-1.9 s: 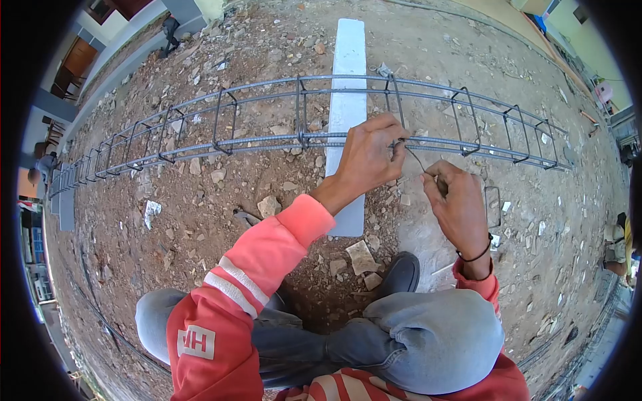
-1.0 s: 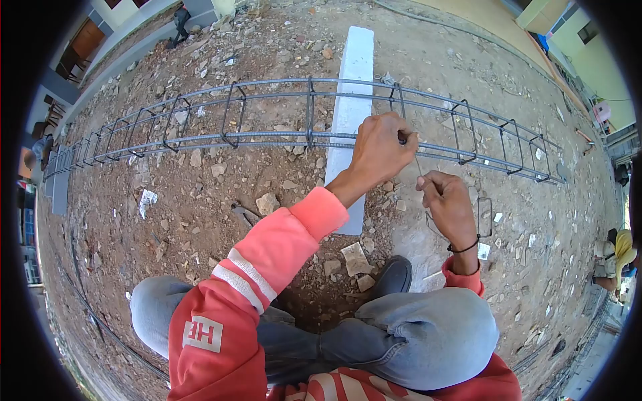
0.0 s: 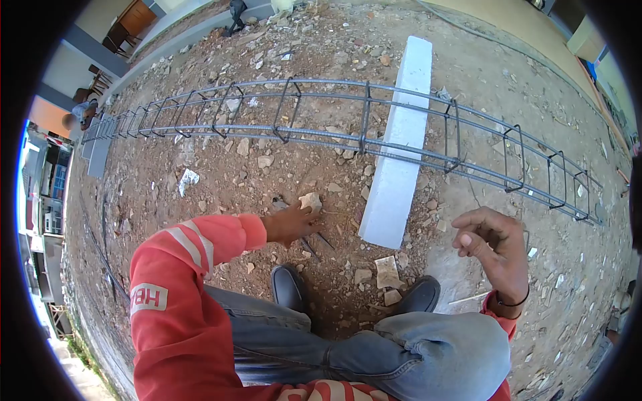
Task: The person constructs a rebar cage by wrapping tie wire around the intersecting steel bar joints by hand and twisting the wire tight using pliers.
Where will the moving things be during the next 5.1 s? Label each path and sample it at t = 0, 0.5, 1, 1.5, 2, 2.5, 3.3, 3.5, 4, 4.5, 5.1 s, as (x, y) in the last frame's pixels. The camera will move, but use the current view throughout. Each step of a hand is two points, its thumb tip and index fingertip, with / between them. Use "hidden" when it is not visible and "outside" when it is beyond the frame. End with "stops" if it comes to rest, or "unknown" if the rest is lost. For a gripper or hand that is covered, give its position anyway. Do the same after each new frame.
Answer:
long-handled steel pliers: (303, 228) (298, 233) (301, 252) (360, 222) (569, 174) (521, 175) (506, 175) (505, 179) (504, 180) (504, 166) (507, 136)
length of thin tie wire: (475, 198) (475, 198) (475, 198) (475, 198) (475, 198) (475, 198) (475, 198) (475, 198) (471, 220) (485, 222) (499, 79)
left hand: (293, 243)/(321, 226) (299, 242)/(312, 227) (290, 268)/(283, 254) (382, 256)/(383, 230) (451, 190)/(434, 183) (453, 171)/(450, 166) (453, 168)/(457, 169) (453, 166)/(457, 169) (454, 169)/(457, 170) (455, 169)/(456, 165) (453, 169)/(454, 162)
right hand: (462, 231)/(459, 223) (390, 272)/(386, 263) (389, 274)/(386, 263) (412, 247)/(419, 224) (573, 217)/(572, 207) (544, 191)/(544, 174) (533, 191)/(532, 181) (537, 191)/(536, 182) (529, 211)/(524, 177) (535, 167)/(529, 153) (532, 122)/(518, 112)

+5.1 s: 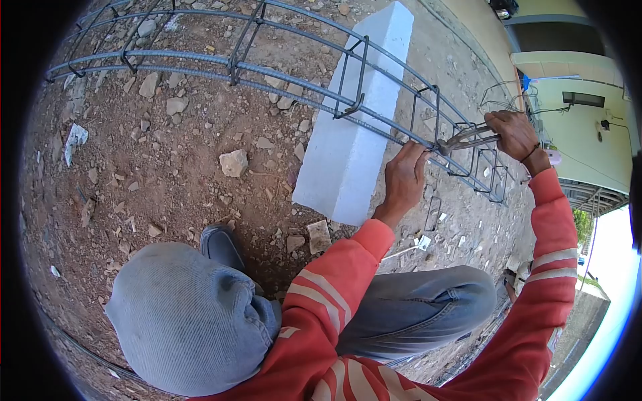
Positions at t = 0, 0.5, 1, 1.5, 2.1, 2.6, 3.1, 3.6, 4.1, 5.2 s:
long-handled steel pliers: (475, 136) (479, 166) (484, 154) (486, 155) (488, 150) (475, 174) (466, 185) (483, 177) (483, 166) (486, 167)
length of thin tie wire: (499, 98) hidden hidden hidden hidden hidden (433, 210) stops
right hand: (501, 135)/(493, 123) (510, 194)/(499, 153) (516, 163)/(508, 147) (516, 160)/(510, 145) (518, 151)/(511, 139) (495, 195)/(495, 180) (475, 215)/(483, 198) (509, 204)/(509, 188) (518, 180)/(517, 168) (523, 193)/(516, 176)

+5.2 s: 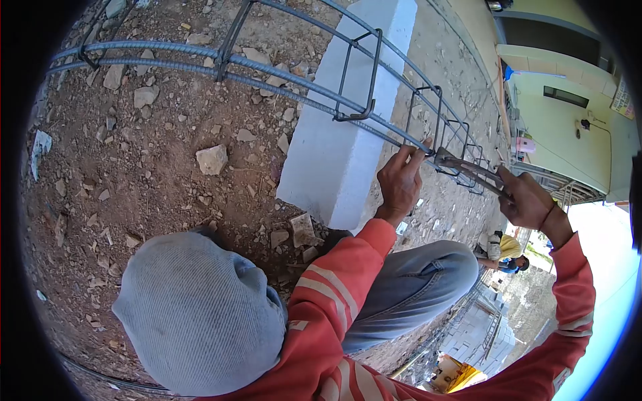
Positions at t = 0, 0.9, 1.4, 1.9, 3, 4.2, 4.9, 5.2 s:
long-handled steel pliers: (478, 173) (481, 175) (481, 164) (484, 157) (467, 192) (469, 199) (468, 220) (447, 227)
length of thin tie wire: (437, 227) (437, 227) (437, 227) (437, 227) (437, 227) hidden hidden (405, 221)
left hand: (415, 163)/(428, 140) (452, 186)/(441, 161) (463, 165)/(458, 149) (457, 166)/(448, 165) (465, 180)/(481, 169) (455, 152)/(464, 168) (463, 193)/(459, 208) (442, 201)/(427, 216)
right hand: (511, 203)/(506, 185) (517, 197)/(511, 177) (526, 174)/(518, 152) (526, 158)/(516, 139) (470, 227)/(479, 227) (472, 240)/(486, 244) (478, 246)/(475, 256) (458, 241)/(449, 252)

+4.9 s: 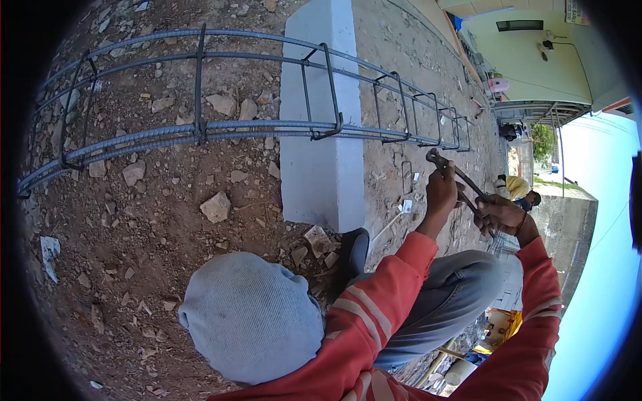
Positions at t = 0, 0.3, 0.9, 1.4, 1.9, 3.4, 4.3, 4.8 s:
long-handled steel pliers: (462, 184) (447, 195) (404, 186) (384, 171) stops
length of thin tie wire: hidden (404, 205) (396, 175) (433, 169) (460, 165) (565, 139) (538, 152) (441, 160)
left hand: (450, 161)/(452, 176) (435, 173)/(425, 191) (389, 165)/(382, 169) (433, 169)/(426, 170) (461, 157)/(458, 158) (542, 95)/(536, 93) (524, 111)/(515, 112) (432, 137)/(415, 139)
right hand: (479, 206)/(479, 215) (460, 205)/(456, 217) (420, 193)/(412, 200) (418, 166)/(419, 161) (450, 167)/(441, 173) (544, 118)/(542, 113) (513, 135)/(506, 130) (429, 168)/(423, 165)

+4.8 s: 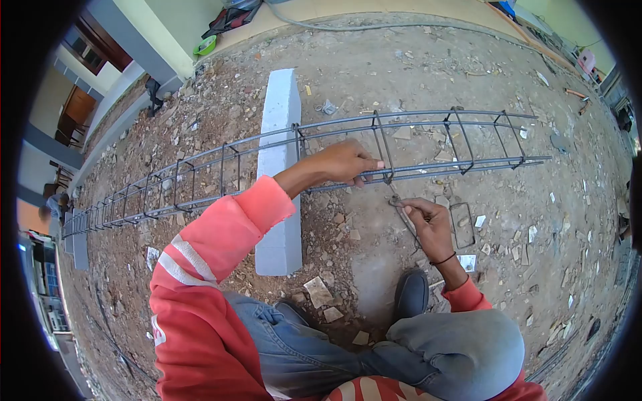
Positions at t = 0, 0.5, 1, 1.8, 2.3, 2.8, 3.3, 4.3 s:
long-handled steel pliers: (411, 221) (411, 221) (411, 221) (411, 221) (411, 221) (412, 218) (402, 226) (410, 240)
length of thin tie wire: (397, 195) (395, 187) (400, 176) (392, 159) (410, 151) stops
left hand: (382, 168)/(367, 178) (391, 164)/(381, 164) (396, 169)/(389, 163) (394, 176)/(385, 167) stops
right hand: (406, 211)/(399, 208) (402, 194)/(395, 189) (409, 181)/(411, 180) (403, 149)/(403, 144) (421, 218)/(433, 210) (413, 236)/(423, 221) (396, 238)/(392, 230) (406, 250)/(410, 241)

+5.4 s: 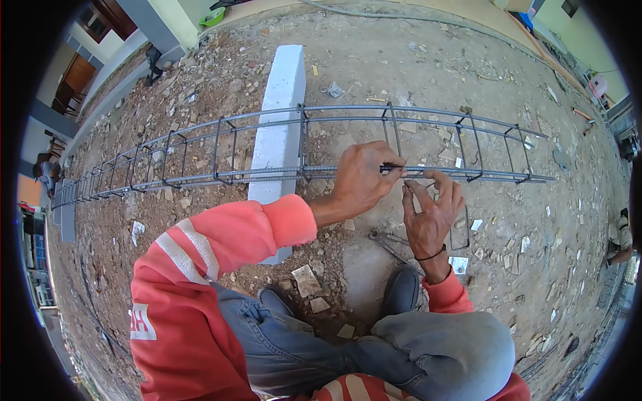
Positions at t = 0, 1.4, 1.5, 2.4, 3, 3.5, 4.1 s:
long-handled steel pliers: (397, 249) (397, 249) (397, 249) (397, 249) (395, 249) (438, 230) (436, 202)
length of thin tie wire: (406, 181) (416, 186) (406, 200) (393, 193) (387, 202) (386, 203) (393, 202)
left hand: (400, 172)/(399, 163) (406, 179)/(412, 146) (411, 178)/(411, 144) (406, 155)/(391, 163) (406, 154)/(397, 165) (409, 153)/(401, 165) (408, 152)/(403, 164)
right hand: (410, 191)/(413, 183) (421, 187)/(418, 200) (410, 202)/(403, 210) (413, 170)/(397, 186) (407, 255)/(415, 249) (428, 249)/(433, 248) (468, 238)/(447, 213)

